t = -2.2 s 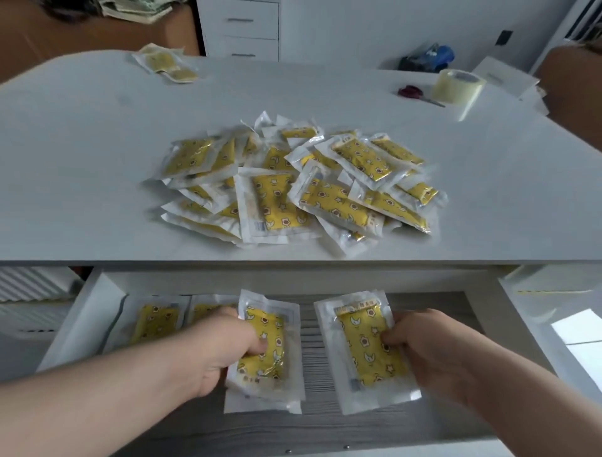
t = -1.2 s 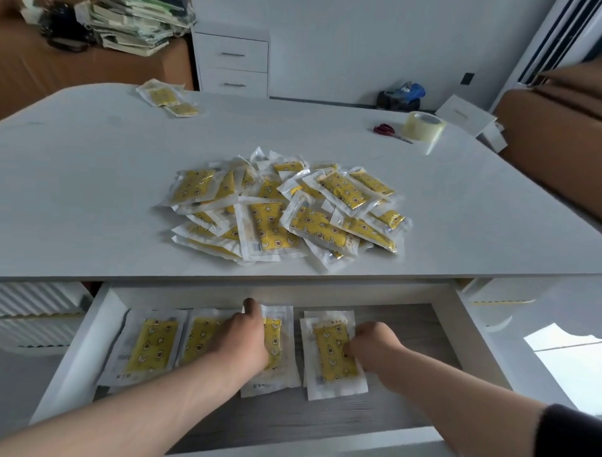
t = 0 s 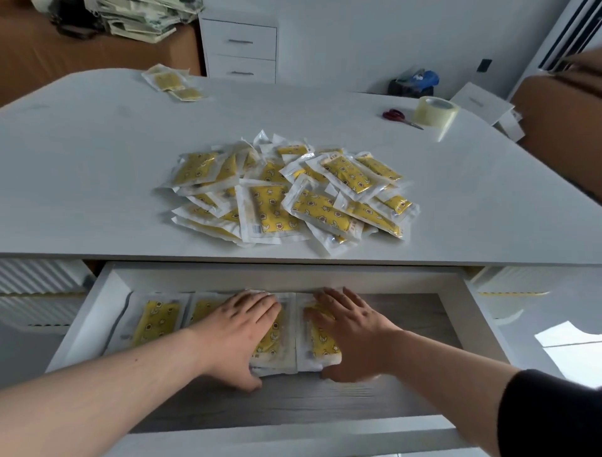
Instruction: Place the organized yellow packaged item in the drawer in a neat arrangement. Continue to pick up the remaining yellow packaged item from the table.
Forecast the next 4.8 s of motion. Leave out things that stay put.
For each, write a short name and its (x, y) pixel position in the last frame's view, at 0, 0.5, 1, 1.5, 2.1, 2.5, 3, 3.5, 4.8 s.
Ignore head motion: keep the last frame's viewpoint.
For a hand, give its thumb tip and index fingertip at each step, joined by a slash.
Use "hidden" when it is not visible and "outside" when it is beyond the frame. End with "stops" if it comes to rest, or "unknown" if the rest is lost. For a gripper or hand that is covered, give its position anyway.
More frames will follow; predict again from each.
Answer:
stack of yellow packets: (273, 335) (271, 333) (272, 332) (271, 332) (271, 331) (271, 331) (272, 330) (264, 321) (264, 321)
left hand: (270, 374)/(283, 294) (277, 365)/(286, 297) (279, 362)/(288, 301) (273, 367)/(285, 293) (275, 366)/(283, 295) (278, 358)/(283, 294) (272, 336)/(278, 293) (272, 323)/(275, 305) (235, 278)/(238, 264)
right hand: (316, 371)/(304, 303) (315, 359)/(305, 298) (316, 359)/(309, 300) (321, 358)/(318, 294) (321, 363)/(317, 297) (313, 362)/(314, 300) (321, 329)/(316, 309) (330, 322)/(320, 313) (307, 287)/(298, 276)

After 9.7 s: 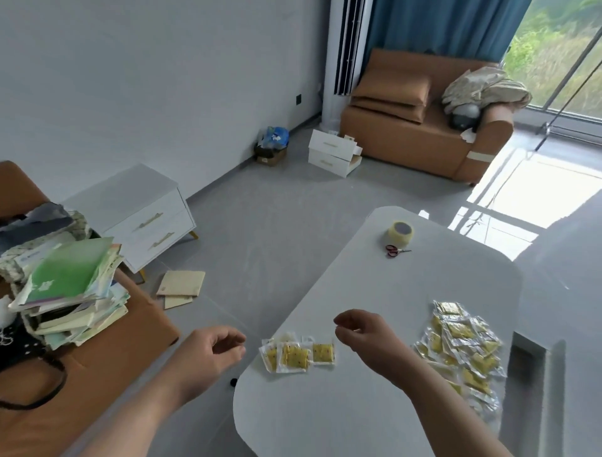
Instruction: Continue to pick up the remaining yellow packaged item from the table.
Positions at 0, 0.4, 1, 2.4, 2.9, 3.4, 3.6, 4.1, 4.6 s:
stack of yellow packets: (293, 356) (293, 356) (296, 357) (283, 356) (275, 355) (236, 351) (238, 348) (247, 325) (264, 277)
small bunch of yellow packets: (323, 353) (323, 353) (321, 353) (329, 355) (323, 348) (280, 356) (279, 357) (288, 333) (309, 289)
left hand: (242, 354)/(246, 346) (282, 328)/(285, 324) (289, 374)/(292, 349) (278, 362)/(274, 351) (272, 360)/(271, 351) (236, 354)/(233, 349) (238, 351)/(235, 343) (244, 323)/(246, 321) (259, 277)/(263, 273)
right hand: (338, 329)/(333, 322) (332, 323)/(330, 318) (324, 354)/(321, 345) (330, 353)/(332, 351) (323, 346)/(322, 343) (276, 346)/(272, 335) (277, 349)/(274, 328) (283, 327)/(285, 324) (304, 290)/(305, 281)

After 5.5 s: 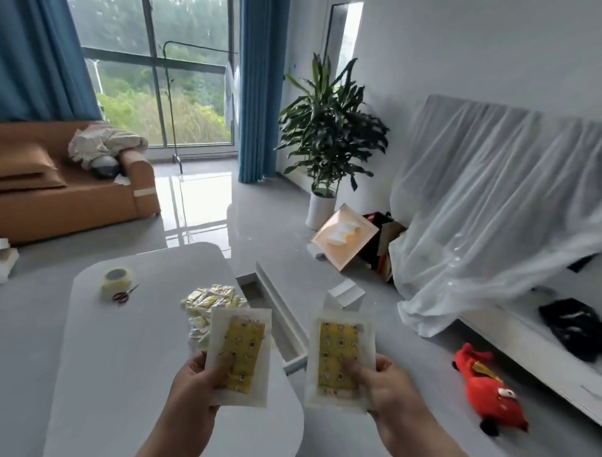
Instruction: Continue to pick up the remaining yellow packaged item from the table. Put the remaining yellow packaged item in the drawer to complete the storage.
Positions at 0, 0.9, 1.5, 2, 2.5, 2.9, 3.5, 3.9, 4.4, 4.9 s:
stack of yellow packets: (240, 355) (380, 280) (376, 237) (355, 205) (290, 196) (256, 199) (251, 233) (255, 267) (256, 297) (264, 311)
small bunch of yellow packets: (340, 358) (454, 292) (431, 234) (397, 203) (329, 193) (287, 188) (254, 214) (254, 246) (252, 288) (254, 294)
left hand: (235, 360)/(239, 351) (377, 280)/(376, 278) (374, 236)/(372, 235) (355, 205)/(353, 205) (289, 198)/(290, 195) (256, 201)/(254, 198) (252, 234)/(249, 233) (256, 268)/(252, 268) (258, 295)/(253, 299) (263, 307)/(258, 317)
right hand: (339, 367)/(336, 360) (456, 294)/(452, 293) (435, 234)/(429, 237) (402, 201)/(395, 205) (331, 193)/(329, 193) (289, 187)/(287, 189) (255, 213)/(253, 214) (257, 244)/(254, 248) (255, 284)/(249, 290) (255, 291)/(253, 294)

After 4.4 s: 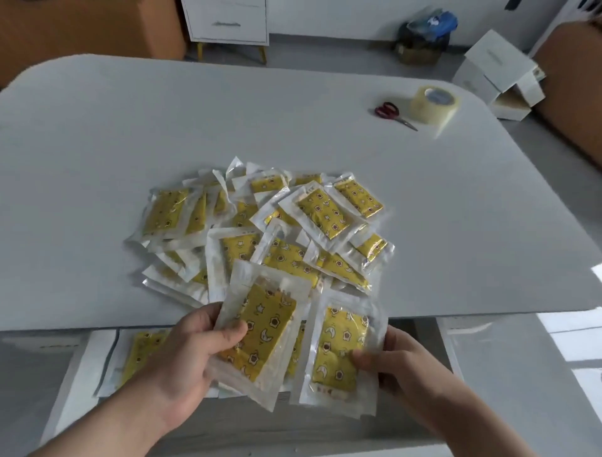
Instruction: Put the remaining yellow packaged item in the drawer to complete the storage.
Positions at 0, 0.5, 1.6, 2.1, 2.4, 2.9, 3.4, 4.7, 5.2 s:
stack of yellow packets: (257, 332) (274, 388) (339, 353) (341, 354) (341, 359) (343, 363) (347, 359) (347, 352) (354, 394)
small bunch of yellow packets: (340, 351) (356, 381) (380, 351) (379, 347) (381, 357) (377, 357) (375, 354) (376, 352) (384, 377)
left hand: (256, 341)/(264, 319) (278, 388)/(270, 365) (324, 350)/(320, 331) (321, 347)/(306, 302) (320, 342)/(319, 313) (339, 390)/(353, 327) (343, 384)/(352, 332) (347, 364)/(353, 328) (367, 392)/(360, 363)
right hand: (347, 364)/(338, 341) (365, 387)/(357, 380) (388, 355)/(387, 345) (398, 347)/(399, 330) (384, 368)/(373, 327) (379, 392)/(369, 322) (375, 381)/(365, 325) (378, 366)/(369, 326) (391, 396)/(386, 369)

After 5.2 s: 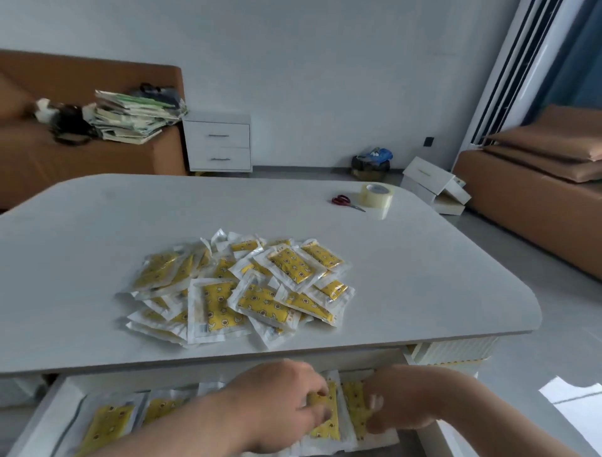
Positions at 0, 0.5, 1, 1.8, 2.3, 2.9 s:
single yellow packet: (156, 269) (155, 270) (153, 271) (147, 274) (140, 276) (146, 252)
single yellow packet: (292, 264) (292, 264) (288, 262) (292, 260) (335, 237) (347, 238)
left hand: (335, 401)/(330, 384) (197, 252)/(205, 249) (163, 259)/(128, 271) (168, 271)/(140, 268) (163, 277)/(132, 275) (162, 253)/(148, 255)
right hand: (366, 422)/(361, 404) (308, 279)/(305, 278) (286, 263)/(298, 251) (281, 272)/(299, 247) (327, 237)/(337, 229) (340, 237)/(349, 231)

